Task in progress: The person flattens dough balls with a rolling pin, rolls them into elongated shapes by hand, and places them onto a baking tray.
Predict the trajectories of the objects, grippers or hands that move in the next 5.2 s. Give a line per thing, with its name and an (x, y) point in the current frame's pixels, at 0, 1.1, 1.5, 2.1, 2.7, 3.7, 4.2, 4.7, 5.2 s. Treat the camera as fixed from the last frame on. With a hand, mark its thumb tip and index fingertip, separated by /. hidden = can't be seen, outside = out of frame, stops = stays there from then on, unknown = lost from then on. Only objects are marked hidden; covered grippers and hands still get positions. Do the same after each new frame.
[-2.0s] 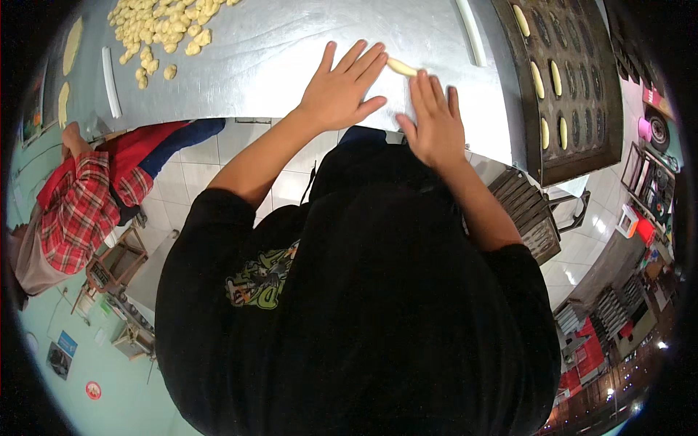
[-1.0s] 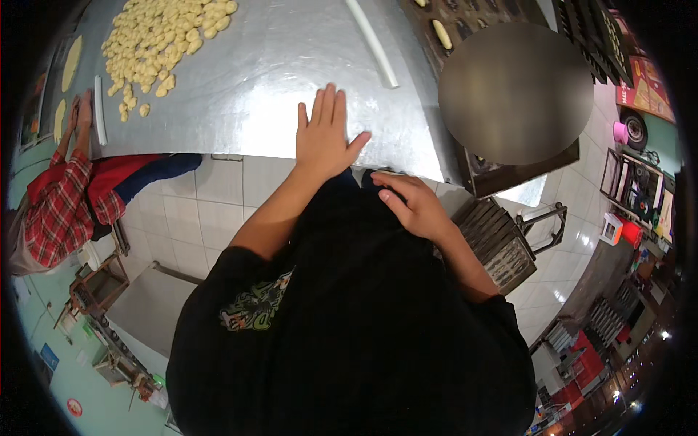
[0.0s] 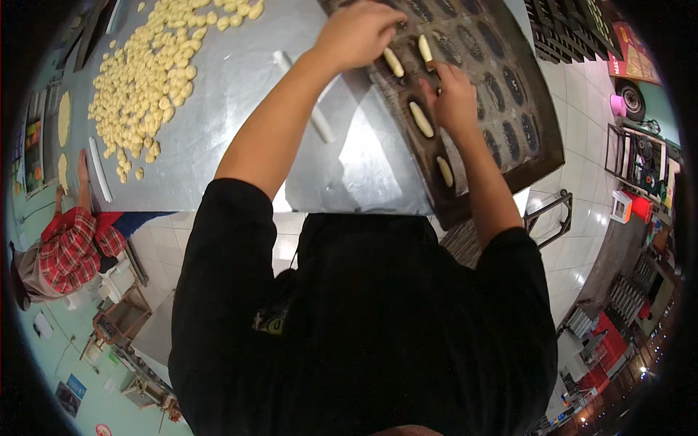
white rolling pin: (304, 96) (313, 120) (343, 138) (301, 156) (298, 150) (339, 93) stops
pale yellow dough piece: hidden hidden hidden (313, 137) (306, 126) (315, 139) (315, 143) (314, 149) (314, 154)
left hand: (393, 34)/(401, 17) (245, 25)/(242, 14) (306, 141)/(316, 125) (299, 148)/(288, 120) (299, 144)/(281, 116) (318, 146)/(307, 106) (330, 147)/(294, 114) (352, 148)/(313, 117) (282, 61)/(269, 48)
right hand: (428, 74)/(436, 59) (351, 160)/(350, 126) (364, 175)/(375, 163) (317, 158)/(324, 120) (309, 146)/(320, 111) (316, 133)/(322, 101) (329, 218)/(324, 186) (362, 248)/(357, 229) (340, 174)/(334, 159)

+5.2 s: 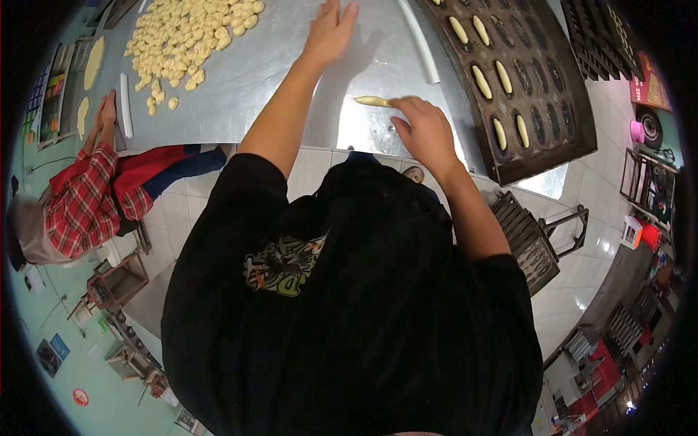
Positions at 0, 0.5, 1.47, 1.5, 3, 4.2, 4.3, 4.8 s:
white rolling pin: (419, 37) (419, 37) (414, 38) (415, 39) (352, 91) (408, 64) stops
pale yellow dough piece: (373, 101) outside outside stops
pale yellow dough piece: hidden hidden hidden hidden (362, 70) (357, 89) (357, 102) (354, 103)
left hand: (354, 13)/(339, 3) (356, 58)/(341, 38) (347, 36)/(338, 26) (343, 21)/(336, 15) (350, 105)/(338, 67) (343, 125)/(336, 90) (358, 100)/(342, 67) (391, 85)/(358, 48)
right hand: (398, 124)/(394, 108) outside (423, 38)/(423, 17) (418, 53)/(415, 29) (362, 113)/(375, 85) (361, 132)/(375, 97) (359, 145)/(370, 110) (401, 208)/(400, 191)

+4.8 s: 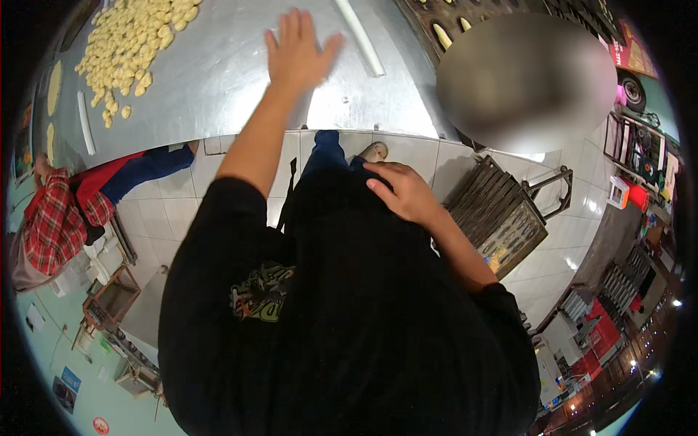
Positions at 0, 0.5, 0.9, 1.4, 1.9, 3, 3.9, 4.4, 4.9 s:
white rolling pin: (360, 33) (360, 33) (360, 33) (360, 33) (360, 33) (382, 72) (305, 31) (366, 6) outside
pale yellow dough piece: (307, 78) (304, 80) (318, 77) (526, 82) (514, 82) stops
pale yellow dough piece: hidden hidden hidden hidden hidden outside (313, 44) stops
left hand: (348, 54)/(309, 21) outside (285, 17)/outside (502, 44)/(513, 30) (497, 68)/(501, 66) outside (305, 21)/outside (298, 70)/(290, 42) (321, 51)/(319, 14)
right hand: (370, 184)/(368, 166) (350, 133)/(345, 116) (335, 82)/(334, 71) (525, 99)/(529, 86) (509, 92)/(511, 87) (398, 119)/(402, 96) (319, 12)/outside (365, 62)/(359, 40) (315, 39)/(337, 12)

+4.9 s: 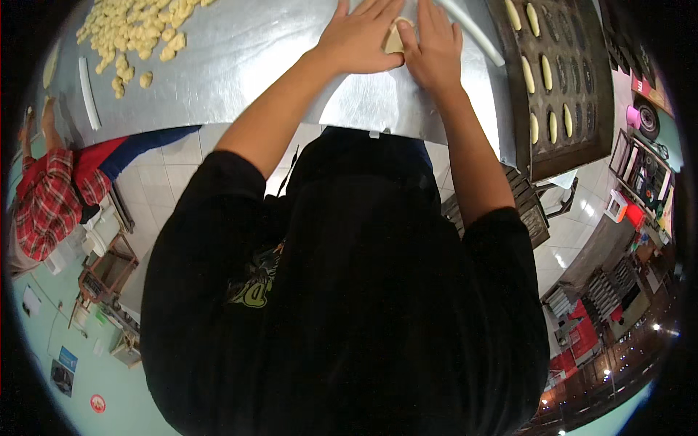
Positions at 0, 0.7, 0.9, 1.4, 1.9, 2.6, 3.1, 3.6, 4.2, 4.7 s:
white rolling pin: (471, 28) (471, 28) (471, 28) (471, 28) (471, 28) (471, 28) (442, 17) (449, 59) (399, 25) (475, 17)
pale yellow dough piece: (396, 37) (397, 93) (397, 109) (395, 52) (649, 121) (555, 74) (562, 75) stops
pale yellow dough piece: hidden hidden hidden hidden hidden hidden outside (403, 48) (397, 44) (400, 43)
left hand: (398, 45)/(402, 4) (421, 28)/outside (409, 94)/(379, 45) outside (415, 9)/outside (540, 49)/(551, 45) outside (398, 69)/(404, 34) (388, 1)/outside (386, 31)/(379, 5)
right hand: (394, 31)/(419, 6) (417, 169)/(414, 141) (457, 188)/(450, 170) (422, 91)/(421, 74) (612, 96)/(617, 98) (555, 83)/(563, 74) (444, 55)/(457, 24) (462, 101)/(463, 81) outside (440, 50)/(447, 24)

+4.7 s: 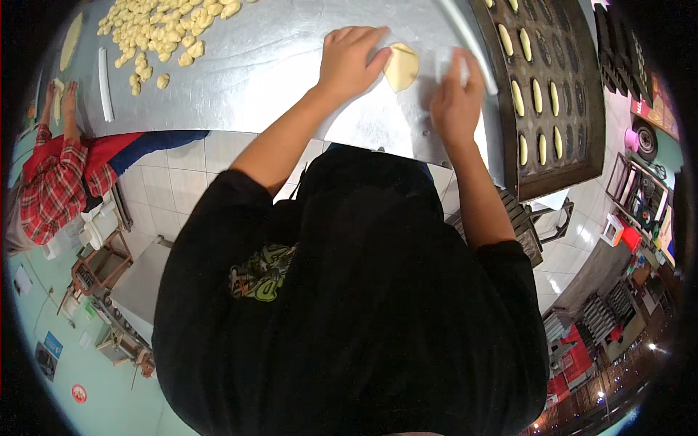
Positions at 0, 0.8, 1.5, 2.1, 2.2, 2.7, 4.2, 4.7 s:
white rolling pin: (470, 44) (458, 29) (458, 29) (458, 29) (458, 29) (458, 29) (406, 43) (463, 21)
pale yellow dough piece: (400, 66) (397, 97) (396, 90) (572, 57) (539, 50) (544, 47) stops
left hand: (388, 55)/(384, 30) (390, 126)/(388, 79) outside outside (534, 22)/(542, 16) (511, 11)/(522, 12) (391, 22)/outside (388, 63)/(383, 42)
right hand: (437, 75)/(445, 50) (387, 154)/(401, 111) (424, 130)/(420, 114) (555, 67)/(562, 60) (535, 66)/(545, 58) (535, 55)/(543, 47) (400, 29)/(430, 0) (435, 70)/(432, 47)

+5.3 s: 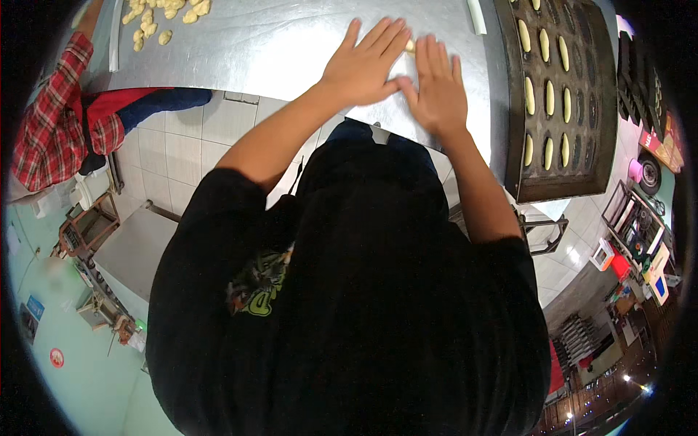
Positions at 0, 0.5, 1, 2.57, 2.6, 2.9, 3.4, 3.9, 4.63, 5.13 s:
white rolling pin: (474, 9) (474, 9) (474, 9) (427, 21) (429, 26) (454, 60) (408, 51) (408, 70) (490, 29) (490, 29)
pale yellow dough piece: (409, 47) (415, 107) (412, 61) (552, 15) (552, 15) (552, 15) (552, 15) (552, 15) (552, 15) hidden
pale yellow dough piece: hidden hidden hidden outside outside outside (405, 52) (408, 46) (401, 53) hidden
left hand: (398, 77)/(404, 33) (431, 106)/(410, 55) outside outside outside (398, 61)/(417, 41) (401, 24)/outside (391, 94)/(377, 48) (393, 85)/(394, 40) (428, 97)/(403, 47)
right hand: (397, 77)/(419, 42) (441, 159)/(430, 142) (428, 76)/(425, 64) (446, 73)/(446, 41) (445, 84)/(447, 51) (452, 107)/(459, 92) (414, 44)/(444, 16) (433, 90)/(439, 63) (394, 80)/(411, 44) (408, 172)/(408, 143)

